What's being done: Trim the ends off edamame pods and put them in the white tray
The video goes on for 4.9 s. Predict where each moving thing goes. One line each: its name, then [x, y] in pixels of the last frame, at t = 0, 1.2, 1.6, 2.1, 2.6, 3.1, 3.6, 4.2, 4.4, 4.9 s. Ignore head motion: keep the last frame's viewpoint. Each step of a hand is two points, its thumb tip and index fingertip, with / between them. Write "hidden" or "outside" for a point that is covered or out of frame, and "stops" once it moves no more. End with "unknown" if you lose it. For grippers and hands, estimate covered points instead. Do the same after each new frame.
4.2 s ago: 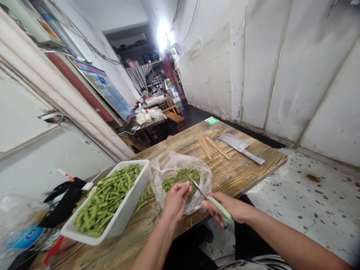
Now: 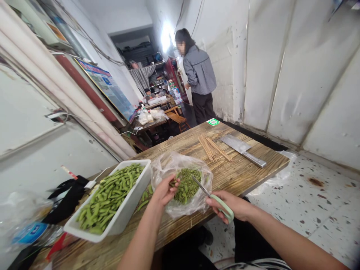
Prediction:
green edamame pods: [174, 183] [186, 187] [186, 186] [184, 184] [187, 186] [185, 189] [99, 204] hidden hidden hidden
left hand: [179, 174]/[176, 179] [190, 184]/[189, 189] [191, 184]/[187, 187] [187, 180]/[182, 181] [190, 180]/[184, 184] [186, 184]/[180, 187] [103, 200]/[102, 199] [172, 192]/[177, 189] [181, 187]/[186, 181] [188, 185]/[185, 178]
right hand: [206, 200]/[213, 206] [203, 205]/[213, 209] [201, 206]/[212, 208] [203, 202]/[211, 207] [201, 202]/[209, 209] [198, 205]/[208, 209] [198, 205]/[206, 208] [200, 204]/[206, 208] [203, 205]/[209, 209] [206, 204]/[212, 207]

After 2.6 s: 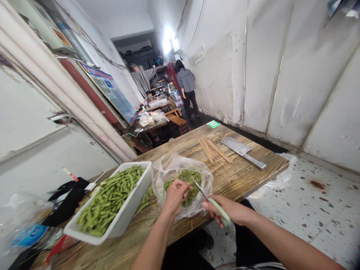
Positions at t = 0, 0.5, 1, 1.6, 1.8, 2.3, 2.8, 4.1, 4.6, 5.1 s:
green edamame pods: [188, 188] [186, 191] [100, 206] hidden hidden hidden hidden hidden hidden hidden
left hand: [191, 182]/[184, 187] [187, 186]/[180, 189] [104, 202]/[103, 201] [173, 194]/[177, 191] [182, 189]/[187, 183] [188, 187]/[186, 180] [194, 185]/[194, 186] unknown
right hand: [202, 205]/[210, 211] [199, 207]/[208, 211] [199, 207]/[207, 211] [201, 207]/[207, 210] [204, 208]/[210, 211] [207, 206]/[213, 210] [203, 206]/[210, 208] [201, 199]/[210, 211] [205, 197]/[212, 207] [207, 199]/[215, 211]

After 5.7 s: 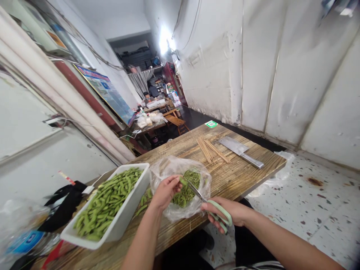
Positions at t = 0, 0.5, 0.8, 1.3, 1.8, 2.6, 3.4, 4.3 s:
scissors with pale green handles: [208, 204] [204, 207] [200, 207] [198, 206] [203, 198] [209, 201] [209, 200] [207, 199]
green edamame pods: [183, 181] [178, 182] [176, 184] [170, 182] [172, 184] [184, 186] [182, 186] [116, 204]
left hand: [181, 178]/[183, 178] [177, 179]/[179, 177] [175, 179]/[177, 180] [172, 176]/[173, 179] [174, 176]/[175, 177] [190, 185]/[187, 187] [185, 182]/[183, 185] [129, 194]/[129, 195]
right hand: [203, 205]/[207, 216] [199, 202]/[198, 216] [195, 199]/[194, 215] [190, 199]/[189, 213] [197, 191]/[194, 203] [201, 202]/[209, 212] [202, 200]/[208, 214] [201, 201]/[210, 210]

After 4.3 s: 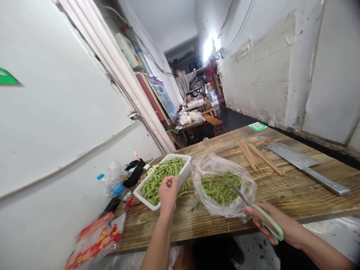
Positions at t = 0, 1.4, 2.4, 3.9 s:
green edamame pods: hidden [222, 191] [225, 192] [214, 183]
left hand: [178, 178]/[177, 178] [227, 191]/[226, 196] [234, 191]/[231, 197] [218, 184]/[219, 188]
right hand: [246, 207]/[255, 221] [246, 220]/[251, 226] [243, 219]/[248, 219] [248, 215]/[254, 221]

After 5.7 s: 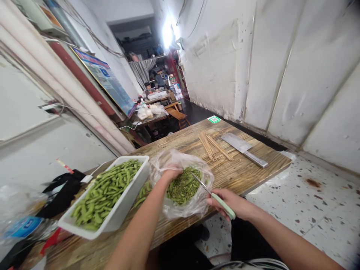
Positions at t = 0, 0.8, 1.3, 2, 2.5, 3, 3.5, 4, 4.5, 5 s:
green edamame pods: hidden [185, 185] [184, 184] [179, 179] [187, 180] [188, 182] [182, 185] [180, 185] hidden hidden
left hand: [183, 171]/[182, 172] [190, 186]/[187, 188] [186, 182]/[182, 183] [182, 180]/[183, 176] [191, 180]/[189, 182] [192, 183]/[190, 188] [185, 182]/[181, 185] [186, 183]/[182, 183] unknown
right hand: [207, 201]/[209, 203] [201, 209]/[213, 211] [204, 203]/[211, 211] [204, 201]/[213, 207] [206, 198]/[214, 206] [203, 203]/[212, 208] [202, 203]/[211, 210] [200, 201]/[208, 209] [201, 204]/[212, 210] [201, 204]/[212, 210]

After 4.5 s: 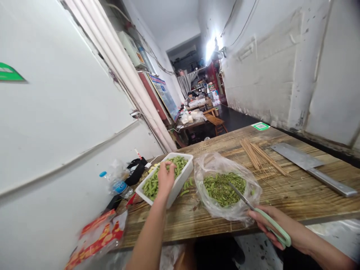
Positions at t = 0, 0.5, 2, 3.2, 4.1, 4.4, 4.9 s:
scissors with pale green handles: [256, 211] [259, 211] [267, 214] [260, 213] [259, 214] [267, 210] [271, 211]
green edamame pods: hidden hidden [220, 187] [230, 193] [227, 192] [218, 185] [225, 185]
right hand: [249, 213]/[261, 225] [250, 213]/[262, 224] [260, 217]/[264, 225] [249, 215]/[259, 224] [249, 215]/[260, 226] [257, 207]/[265, 220] [262, 205]/[262, 217]

